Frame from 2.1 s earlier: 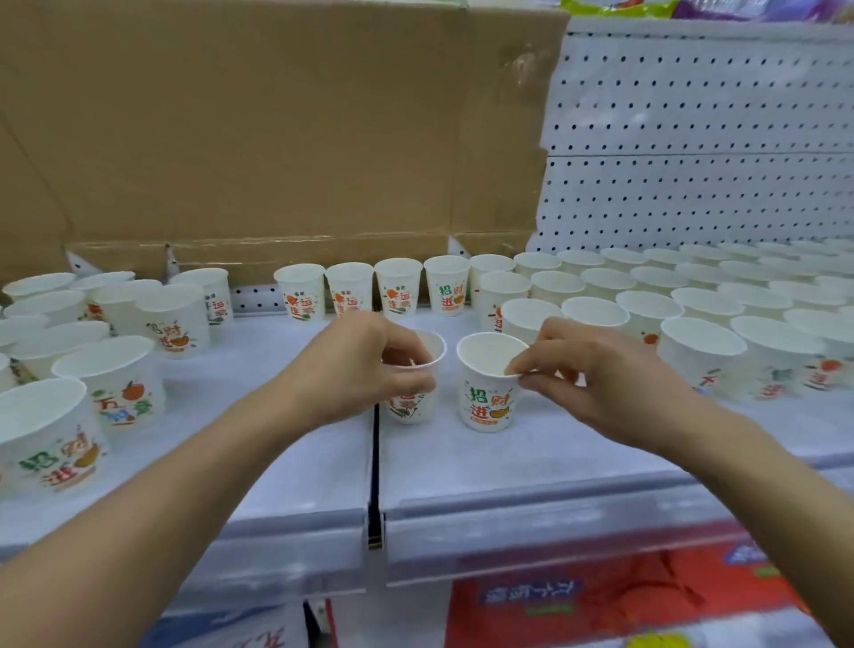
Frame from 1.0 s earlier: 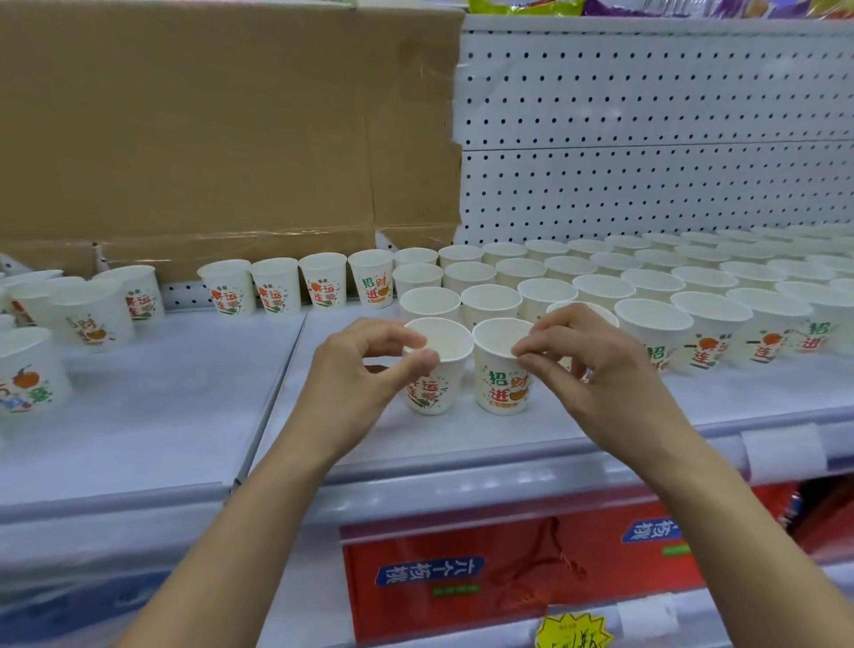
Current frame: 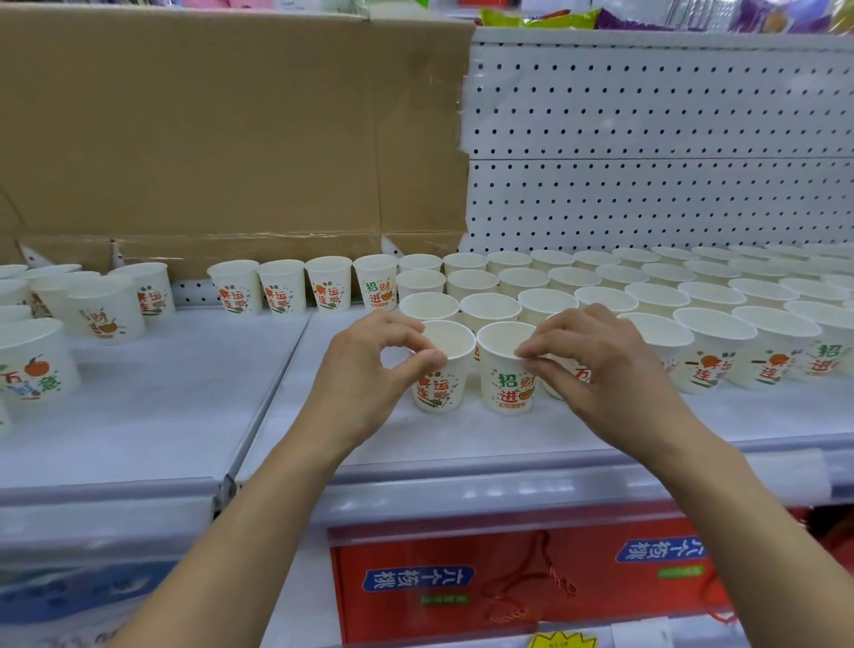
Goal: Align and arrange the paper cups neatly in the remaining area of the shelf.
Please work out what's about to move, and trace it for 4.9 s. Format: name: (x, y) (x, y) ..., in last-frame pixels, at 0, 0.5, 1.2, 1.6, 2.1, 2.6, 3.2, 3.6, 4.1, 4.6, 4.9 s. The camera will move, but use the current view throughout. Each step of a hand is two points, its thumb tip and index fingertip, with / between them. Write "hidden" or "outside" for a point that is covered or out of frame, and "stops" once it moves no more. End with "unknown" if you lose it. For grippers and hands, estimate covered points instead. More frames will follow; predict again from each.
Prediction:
white paper cup with green and red characters: (510, 367) (511, 365) hidden hidden (450, 354) stops
white paper cup with green and red characters: outside outside outside (30, 382) (269, 322) (311, 304) (301, 297) (301, 301) (318, 296) stops
white paper cup with red and blue characters: (32, 361) (32, 361) (32, 361) (50, 335) (331, 302) (344, 298) (326, 291) stops
white paper cup with green and red characters: hidden hidden hidden outside (130, 363) (152, 344) (175, 323) (185, 330) (174, 324) (217, 346) (217, 346)
left hand: (443, 355)/(440, 356) (445, 344)/(441, 342) outside outside (245, 306)/(259, 304) (291, 294)/(304, 294) (260, 257)/(259, 240) (212, 334)/(203, 296) (201, 328)/(186, 270) (119, 287)/(155, 260) (74, 244)/(79, 228)
right hand: (528, 362)/(521, 353) (526, 361)/(517, 337) (68, 338)/(43, 326) (30, 326)/(48, 334) (340, 282)/(339, 284) (364, 287)/(364, 290) (336, 267)/(341, 261) (309, 295)/(311, 292) (264, 276)/(284, 267) (178, 314)/(204, 273) (340, 266)/(342, 259)

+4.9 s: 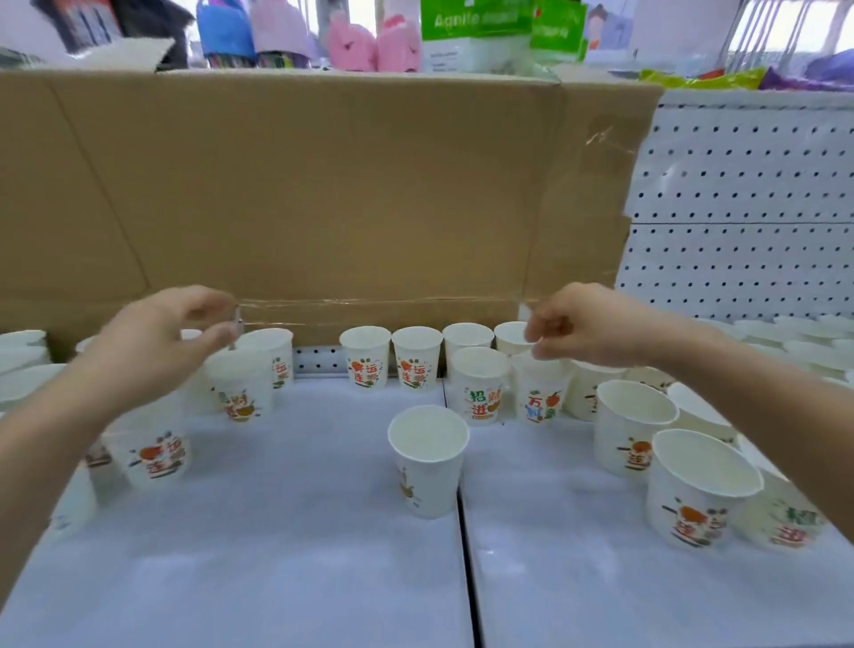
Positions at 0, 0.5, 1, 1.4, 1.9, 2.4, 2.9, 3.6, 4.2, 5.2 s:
white paper cup with green and red characters: (428, 461) (428, 461) (549, 430) (580, 449) (565, 440) (566, 431) (559, 434) stops
white paper cup with green and red characters: (242, 385) (247, 388) (427, 438) (444, 450) (491, 449) (493, 436) (486, 442) stops
white paper cup with orange print: (199, 375) (199, 375) (199, 375) (199, 375) (199, 375) (199, 375) (208, 374) (222, 371) (237, 364) (251, 356)
white paper cup with orange print: (268, 358) (268, 358) (268, 358) (268, 358) (268, 358) (268, 358) (268, 357) (267, 355) (298, 360) (300, 355)
left hand: (242, 326)/(243, 306) (241, 387)/(250, 361) (436, 438)/(413, 428) (498, 456)/(481, 372) (515, 444)/(497, 366) (516, 437)/(499, 368) (329, 378)/(329, 342) (204, 364)/(212, 361) (243, 360)/(236, 347) (243, 353)/(248, 350)
right hand: (528, 352)/(525, 342) (410, 387)/(416, 360) (543, 447)/(494, 384) (558, 454)/(525, 378) (566, 448)/(526, 374) (565, 436)/(531, 369) (407, 379)/(397, 346) (282, 341)/(290, 346) (308, 348)/(309, 349) (306, 336)/(301, 339)

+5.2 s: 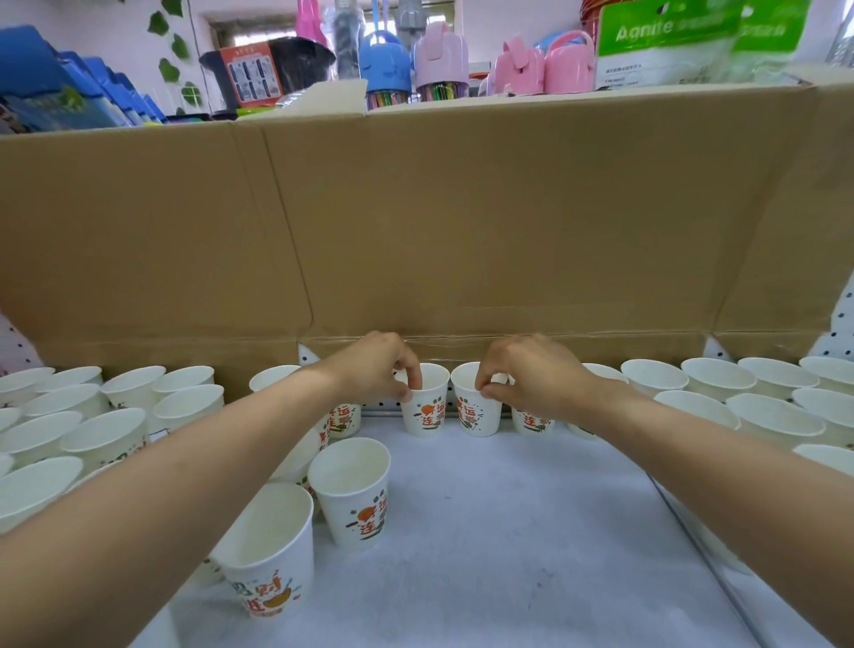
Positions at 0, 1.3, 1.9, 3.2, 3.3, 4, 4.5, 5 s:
white paper cup with green and red characters: (267, 550) (297, 533) (493, 495) (543, 442) (545, 441) (553, 439) stops
white paper cup with orange print: (352, 490) (395, 524) (600, 471) (616, 446) (619, 444) (629, 443) stops
white paper cup with orange print: hidden (124, 609) (124, 609) (124, 609) (124, 609) (124, 609) (124, 609) (157, 593)
left hand: (412, 394)/(417, 391) (291, 577)/(299, 480) (470, 505)/(474, 486) (577, 436)/(545, 387) (576, 434)/(547, 388) (581, 418)/(548, 371) (386, 610)/(373, 543) outside/(97, 642)
right hand: (482, 377)/(474, 380) (365, 541)/(358, 438) (586, 471)/(578, 401) (605, 401)/(603, 359) (602, 420)/(596, 373) (604, 405)/(597, 366) (408, 539)/(391, 495) (190, 552)/(181, 537)

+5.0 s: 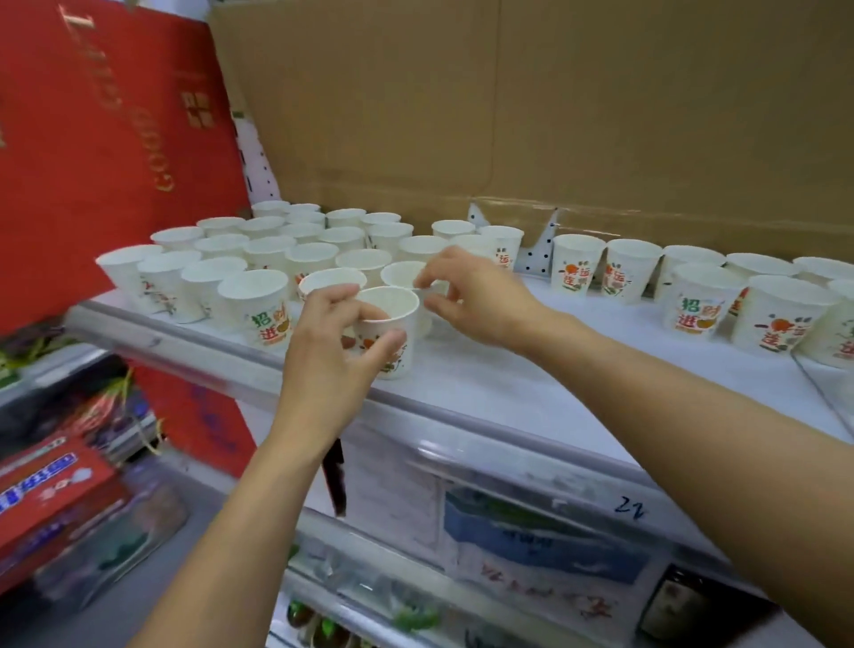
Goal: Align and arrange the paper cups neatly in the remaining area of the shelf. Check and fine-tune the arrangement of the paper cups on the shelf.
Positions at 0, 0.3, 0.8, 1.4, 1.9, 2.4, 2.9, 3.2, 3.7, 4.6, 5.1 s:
white paper cup with orange print: (387, 330) (447, 328) (683, 359) outside outside outside outside outside outside stops
white paper cup with red and blue characters: (407, 290) (513, 325) (827, 405) outside outside outside outside outside hidden hidden hidden
white paper cup with orange print: (468, 281) (468, 281) (468, 281) (468, 281) (468, 281) (468, 281) (468, 281) (468, 281) (468, 281) (465, 306) (558, 294)
white paper cup with orange print: (476, 256) (476, 256) (476, 256) (476, 256) (476, 256) (476, 256) (476, 256) (476, 256) (476, 256) (487, 259) (623, 302)
left hand: (399, 332)/(386, 317) (447, 321)/(442, 340) (735, 351)/(708, 352) outside outside outside outside outside outside (482, 288)/(467, 288) (562, 301)/(557, 287)
right hand: (424, 295)/(416, 288) (523, 306)/(522, 312) outside outside outside outside outside outside outside (501, 265)/(503, 269) (644, 284)/(631, 287)

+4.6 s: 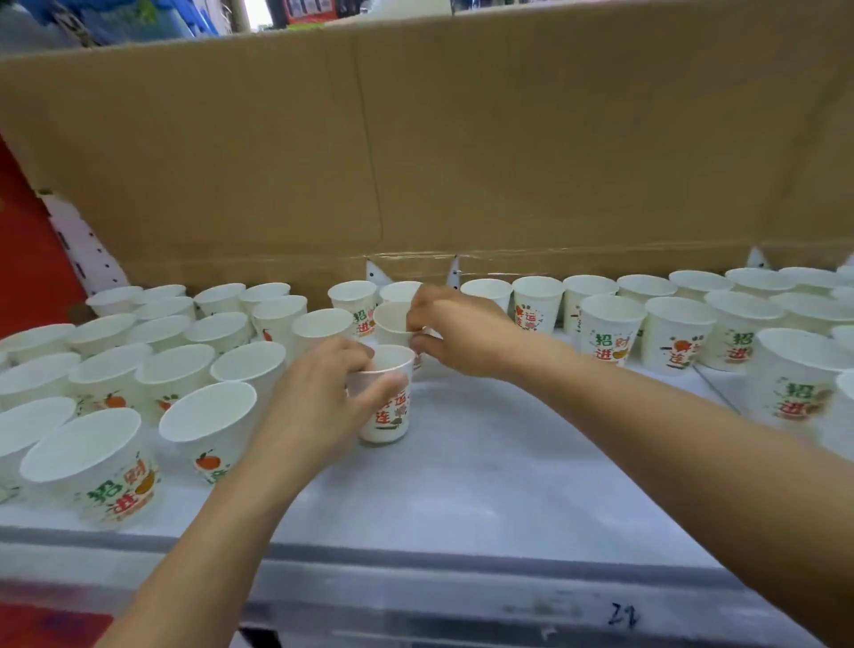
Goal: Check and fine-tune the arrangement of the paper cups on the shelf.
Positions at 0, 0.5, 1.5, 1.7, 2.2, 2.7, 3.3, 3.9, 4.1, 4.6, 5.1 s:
white paper cup with orange print: (384, 394) (480, 354) (480, 334) (483, 334) (482, 333) (485, 322) stops
white paper cup with orange print: (398, 327) (546, 351) (539, 331) (542, 329) (540, 330) (575, 317) stops
white paper cup with red and blue characters: (211, 430) (211, 430) (211, 430) (211, 430) (211, 430) (211, 430) (383, 428) (611, 395) (605, 392) (626, 384) (632, 380)
white paper cup with orange print: (324, 330) (324, 330) (324, 330) (324, 330) (324, 330) (324, 347) (519, 392) (689, 384) (682, 385) (705, 376) (707, 374)
left hand: (401, 375)/(382, 374) (487, 364)/(478, 350) (493, 315)/(476, 293) (496, 314)/(480, 290) (491, 308)/(474, 277) (295, 363)/(257, 327) (424, 429)/(390, 386) (648, 376)/(609, 328) (635, 387)/(605, 342) (691, 347)/(612, 335) (683, 367)/(625, 326)
right hand: (415, 335)/(417, 337) (562, 333)/(550, 337) (553, 311)/(544, 316) (541, 312)/(532, 311) (539, 308)/(529, 294) (322, 346)/(315, 329) (521, 377)/(533, 383) (703, 358)/(681, 319) (671, 362)/(650, 318) (686, 346)/(677, 301) (696, 344)/(689, 299)

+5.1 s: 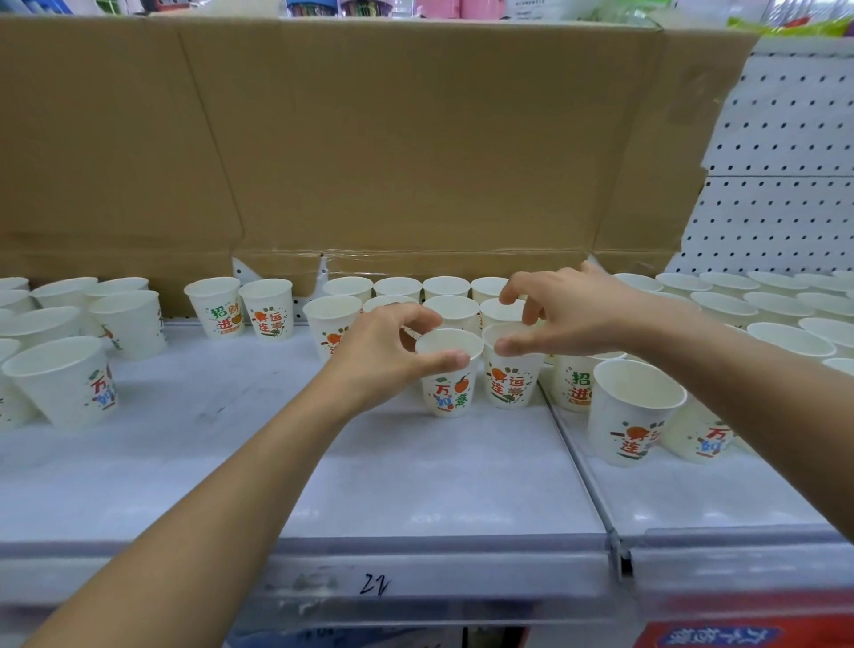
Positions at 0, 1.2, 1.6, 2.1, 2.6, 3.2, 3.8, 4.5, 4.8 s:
white paper cup with red and blue characters: (448, 371) (459, 346) stops
white paper cup with orange print: (512, 365) (520, 348) stops
white paper cup with green and red characters: outside outside outside (39, 438) (430, 429) (451, 421) (463, 409) (471, 409) (471, 409)
white paper cup with red and blue characters: (65, 382) (65, 382) (55, 385) (161, 418) (509, 435) (550, 434) (548, 417) stops
left hand: (470, 357)/(443, 321) (133, 415)/(110, 357) outside (31, 425)/(5, 365) (450, 435)/(436, 357) (477, 419)/(455, 345) (487, 398)/(452, 341) (483, 382)/(456, 336) (490, 395)/(459, 342)
right hand: (490, 337)/(500, 297) (171, 397)/(165, 350) outside/(59, 302) (98, 423)/(145, 333) (455, 433)/(511, 347) (494, 375)/(532, 316) (516, 408)/(539, 317) (569, 356)/(568, 313) (623, 423)/(609, 344)

